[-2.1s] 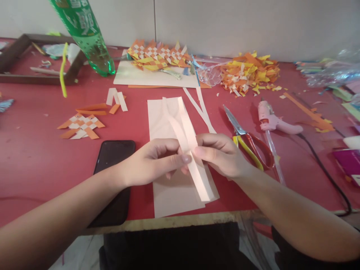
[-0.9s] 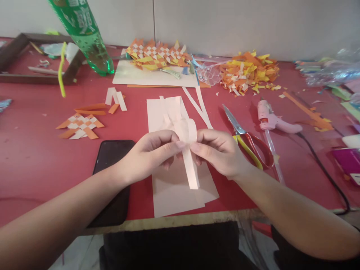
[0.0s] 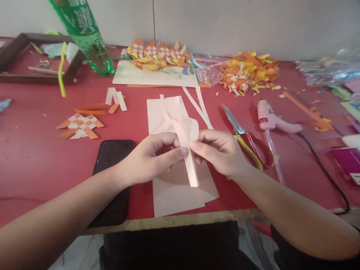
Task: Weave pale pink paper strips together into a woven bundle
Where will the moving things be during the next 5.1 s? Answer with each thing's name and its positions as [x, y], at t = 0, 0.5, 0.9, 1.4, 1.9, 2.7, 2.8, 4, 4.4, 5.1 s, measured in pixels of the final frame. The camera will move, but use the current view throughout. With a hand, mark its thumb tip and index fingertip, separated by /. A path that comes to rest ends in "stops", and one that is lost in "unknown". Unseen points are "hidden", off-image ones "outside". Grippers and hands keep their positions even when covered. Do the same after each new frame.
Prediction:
pair of narrow pale pink paper strips: [185, 130] [186, 128] [185, 128] [185, 125] [186, 126] [188, 121] [181, 123] [234, 62] [217, 106] [217, 106]
wide pale pink paper strip: [202, 167] [202, 167] [202, 167] [202, 167] [202, 167] [202, 167] [202, 167] [202, 167] [202, 167] [196, 156]
left hand: [190, 150]/[180, 163] [189, 147]/[180, 159] [193, 155]/[189, 167] [193, 153]/[185, 163] [193, 157]/[191, 165] [187, 149]/[182, 159] [191, 154]/[189, 162] [195, 156]/[187, 177] [185, 140]/[180, 162] [164, 144]/[172, 121]
right hand: [190, 144]/[197, 157] [189, 146]/[199, 157] [190, 143]/[198, 157] [188, 150]/[195, 162] [190, 141]/[199, 158] [196, 140]/[200, 154] [189, 148]/[197, 159] [217, 64]/[219, 69] [211, 113]/[216, 98] [180, 138]/[179, 121]

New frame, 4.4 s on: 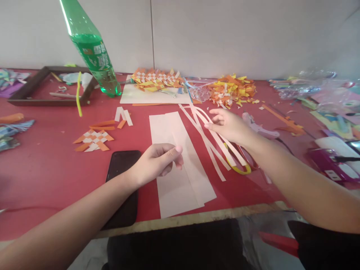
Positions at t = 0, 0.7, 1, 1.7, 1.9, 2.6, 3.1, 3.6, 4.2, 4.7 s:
wide pale pink paper strip: [192, 153] [193, 161] [196, 157] [215, 152] [210, 152] [218, 148] [216, 147] [207, 134] [222, 129] [223, 134]
left hand: [184, 147]/[181, 166] [167, 152]/[172, 133] [167, 139]/[159, 123] [178, 149]/[173, 152] [177, 152]/[178, 147] [176, 146]/[176, 142] [181, 151]/[181, 146] [177, 144]/[174, 140] [181, 144]/[178, 136] [184, 147]/[183, 145]
right hand: [204, 125]/[207, 112] [180, 146]/[177, 133] [187, 142]/[182, 126] unknown

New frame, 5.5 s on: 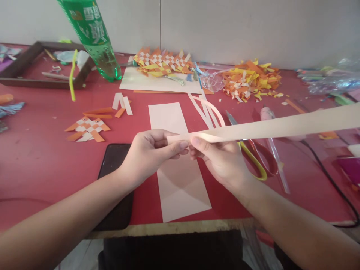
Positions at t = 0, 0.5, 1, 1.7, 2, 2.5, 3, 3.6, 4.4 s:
wide pale pink paper strip: [247, 131] [246, 126] [258, 120] [243, 120] [238, 115] [222, 113] [218, 118] [207, 131] [198, 140]
left hand: [189, 142]/[187, 144] [190, 150]/[185, 146] [173, 131]/[167, 125] [188, 149]/[184, 147] [187, 147]/[181, 146] [194, 153]/[190, 166] [194, 151]/[188, 169] [193, 156]/[190, 168] [193, 155]/[188, 170]
right hand: [193, 139]/[191, 140] [190, 143]/[188, 145] [204, 127]/[206, 133] [195, 140]/[193, 145] [200, 135]/[203, 139] [193, 145]/[190, 147] [198, 135]/[201, 142] [195, 144]/[193, 147] [197, 141]/[199, 146]

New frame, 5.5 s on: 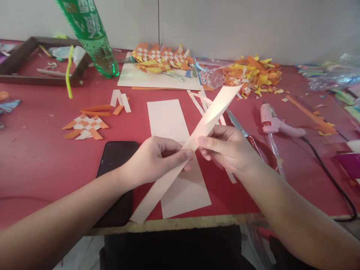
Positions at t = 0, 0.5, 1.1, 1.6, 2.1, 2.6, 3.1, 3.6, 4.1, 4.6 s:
wide pale pink paper strip: [191, 147] [183, 155] [174, 168] [172, 176] [166, 186] [164, 190] [161, 199] [161, 201] [160, 205] [160, 204]
left hand: [193, 152]/[187, 169] [193, 149]/[188, 164] [192, 149]/[187, 163] [193, 150]/[186, 162] [194, 151]/[189, 160] [193, 149]/[189, 160] [193, 149]/[187, 161] [193, 151]/[185, 164] [192, 146]/[190, 163] [191, 145]/[186, 162]
right hand: [197, 139]/[201, 143] [192, 142]/[194, 147] [193, 145]/[195, 148] [197, 141]/[203, 145] [197, 136]/[206, 144] [200, 132]/[210, 140] [194, 141]/[202, 147] [198, 136]/[206, 141] [196, 137]/[201, 142] [191, 142]/[200, 148]

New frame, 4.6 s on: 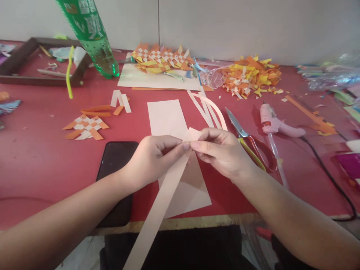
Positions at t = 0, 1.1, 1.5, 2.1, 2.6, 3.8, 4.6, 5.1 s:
wide pale pink paper strip: [160, 204] [216, 203] [217, 204] [214, 196] [202, 181] [178, 137] [133, 105] [192, 147]
pale pink paper sheet: [175, 155] [175, 155] [175, 155] [175, 155] [175, 155] [175, 155] [164, 153] [163, 154]
left hand: [191, 145]/[186, 163] [195, 159]/[185, 162] [192, 150]/[187, 154] [188, 139]/[183, 145] [171, 122]/[169, 129] [184, 136]/[181, 142] [150, 107]/[146, 114] [204, 166]/[200, 171]
right hand: [191, 143]/[200, 148] [189, 145]/[191, 148] [190, 143]/[192, 146] [191, 145]/[195, 148] [189, 149]/[193, 151] [191, 144]/[194, 148] [196, 145]/[199, 148] [199, 130]/[198, 142]

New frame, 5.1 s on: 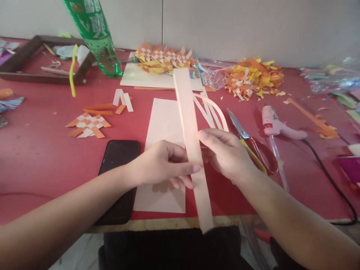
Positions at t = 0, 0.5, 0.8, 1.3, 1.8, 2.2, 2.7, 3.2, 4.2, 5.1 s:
wide pale pink paper strip: [193, 147] [209, 162] [212, 170] [206, 178] [213, 192] [210, 195] [210, 194] [209, 192] [213, 195] [207, 190]
left hand: [205, 166]/[201, 172] [176, 127]/[172, 116] [185, 138]/[180, 122] [172, 122]/[175, 124] [194, 147]/[187, 146] [191, 146]/[188, 152] [192, 146]/[187, 151] [191, 140]/[187, 148] [194, 142]/[189, 151] [193, 141]/[189, 150]
right hand: [201, 131]/[200, 142] [198, 139]/[205, 150] [196, 138]/[187, 154] [194, 143]/[195, 146] [191, 141]/[191, 144] [190, 145]/[191, 148] [191, 143]/[192, 147] [191, 142]/[193, 147] [195, 137]/[196, 141] [196, 138]/[198, 145]

